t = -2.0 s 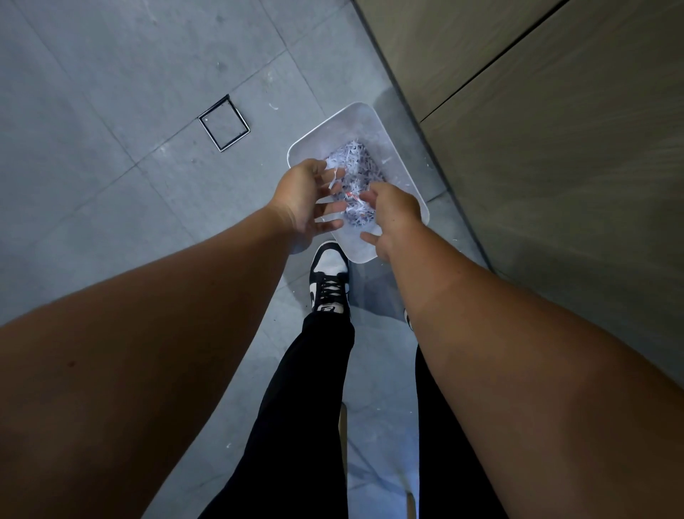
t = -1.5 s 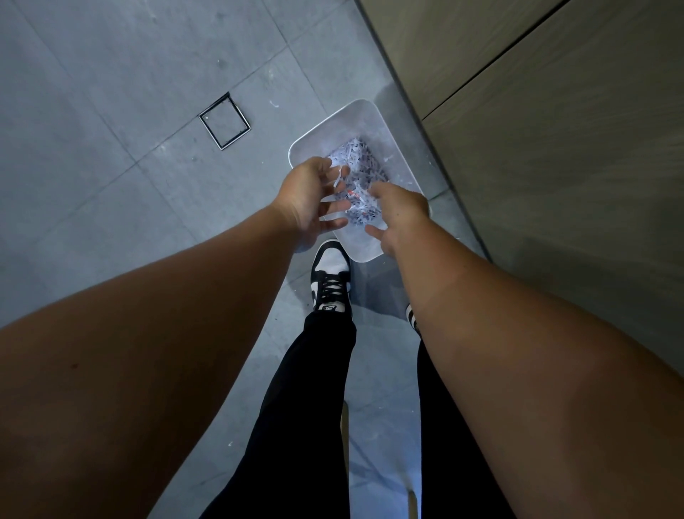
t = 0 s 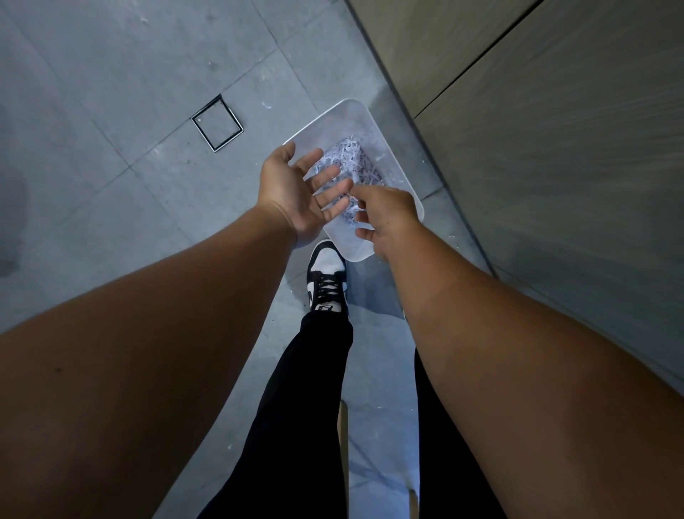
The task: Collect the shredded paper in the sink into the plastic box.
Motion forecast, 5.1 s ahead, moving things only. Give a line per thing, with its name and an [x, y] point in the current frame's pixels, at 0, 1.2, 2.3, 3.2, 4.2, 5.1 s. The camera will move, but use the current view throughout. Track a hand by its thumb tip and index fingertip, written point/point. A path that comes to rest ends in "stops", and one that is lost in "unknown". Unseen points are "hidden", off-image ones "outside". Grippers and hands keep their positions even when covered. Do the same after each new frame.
left hand: [293, 148]/[323, 155] [287, 151]/[319, 158] [301, 174]/[326, 172] unknown
right hand: [351, 187]/[355, 192] [359, 190]/[362, 199] [364, 212]/[368, 201] unknown

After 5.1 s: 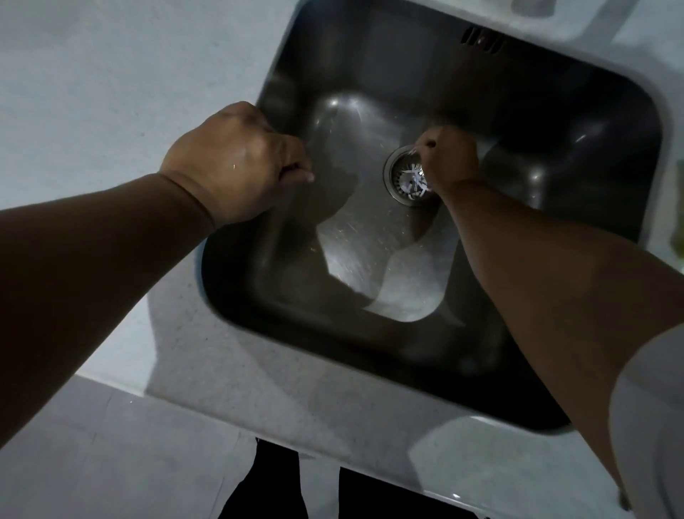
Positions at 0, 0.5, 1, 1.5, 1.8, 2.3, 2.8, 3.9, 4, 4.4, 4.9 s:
clump of white shredded paper: [413, 181] [404, 182] [406, 186] [407, 184] [407, 184] [406, 183] [405, 183] [424, 184] [425, 188] [440, 179] [466, 163]
right hand: [424, 147]/[422, 152] [415, 178]/[411, 172] [415, 185]/[412, 185] [415, 179]/[414, 173] [407, 185]/[405, 182] [413, 182]/[410, 181] [421, 177]/[421, 168] [419, 164]/[429, 162] [405, 174]/[432, 165] [422, 181]/[419, 176] [458, 159]/[467, 154]

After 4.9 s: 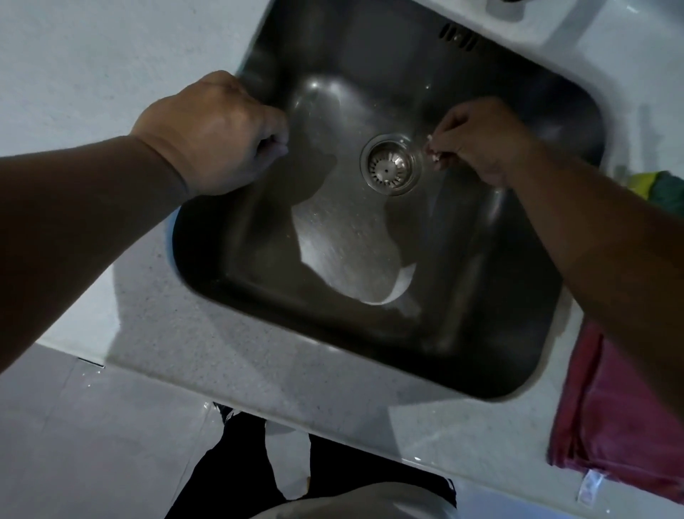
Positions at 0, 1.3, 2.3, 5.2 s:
clump of white shredded paper: [436, 155] [470, 165] [469, 172] [477, 166]
left hand: [284, 142]/[279, 135] [388, 162]/[378, 160] [394, 168]/[395, 165] [388, 164]/[376, 156]
right hand: [430, 150]/[437, 146] [458, 154]/[453, 165] [457, 160]/[452, 172] [462, 152]/[467, 168]

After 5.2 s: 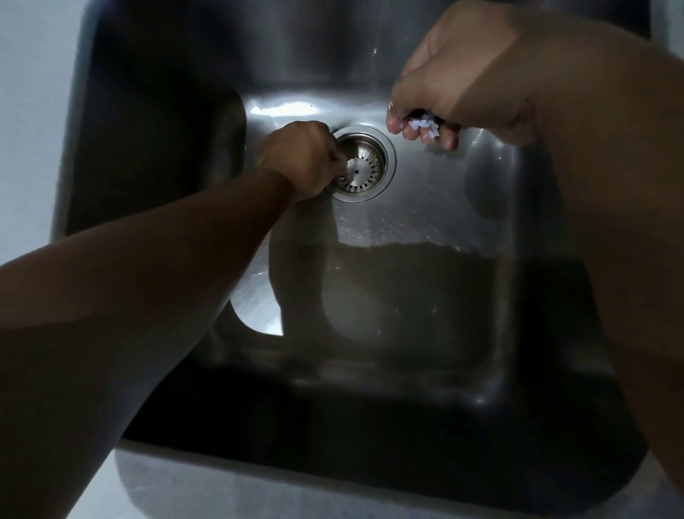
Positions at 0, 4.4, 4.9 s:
left hand: [351, 164]/[338, 161] [349, 151]/[361, 159] [358, 157]/[360, 166]

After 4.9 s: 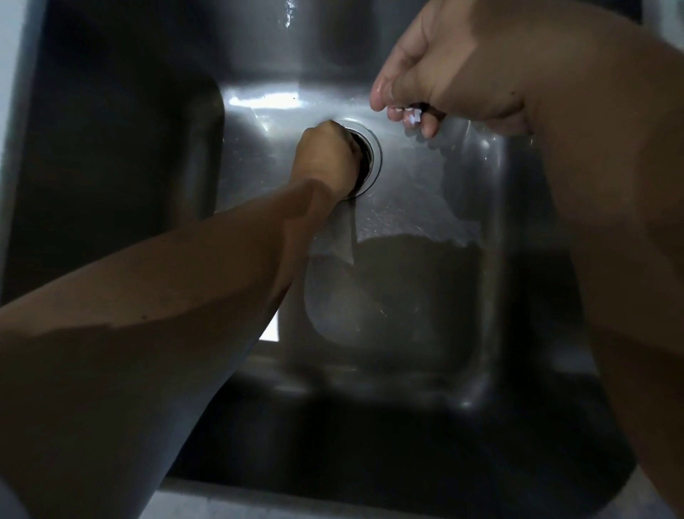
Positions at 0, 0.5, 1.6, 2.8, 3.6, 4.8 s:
clump of white shredded paper: hidden [415, 116] outside hidden hidden hidden
left hand: [342, 153]/[344, 163] [343, 145]/[344, 151] outside [185, 443]/[180, 435] [147, 449]/[168, 435] [152, 454]/[166, 450]

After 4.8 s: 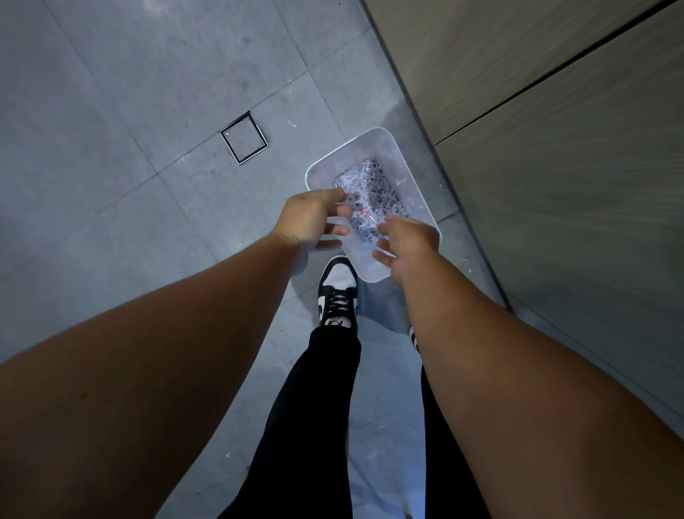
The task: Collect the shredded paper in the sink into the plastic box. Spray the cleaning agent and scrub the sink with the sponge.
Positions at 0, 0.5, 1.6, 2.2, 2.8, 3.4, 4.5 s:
left hand: [342, 189]/[348, 200] [362, 212]/[361, 216] [367, 207]/[361, 207] [356, 205]/[372, 219] [373, 237]/[375, 239] unknown
right hand: [384, 230]/[383, 219] [385, 227]/[382, 228] [415, 229]/[401, 222] [402, 224]/[395, 238] [431, 258]/[425, 240] unknown

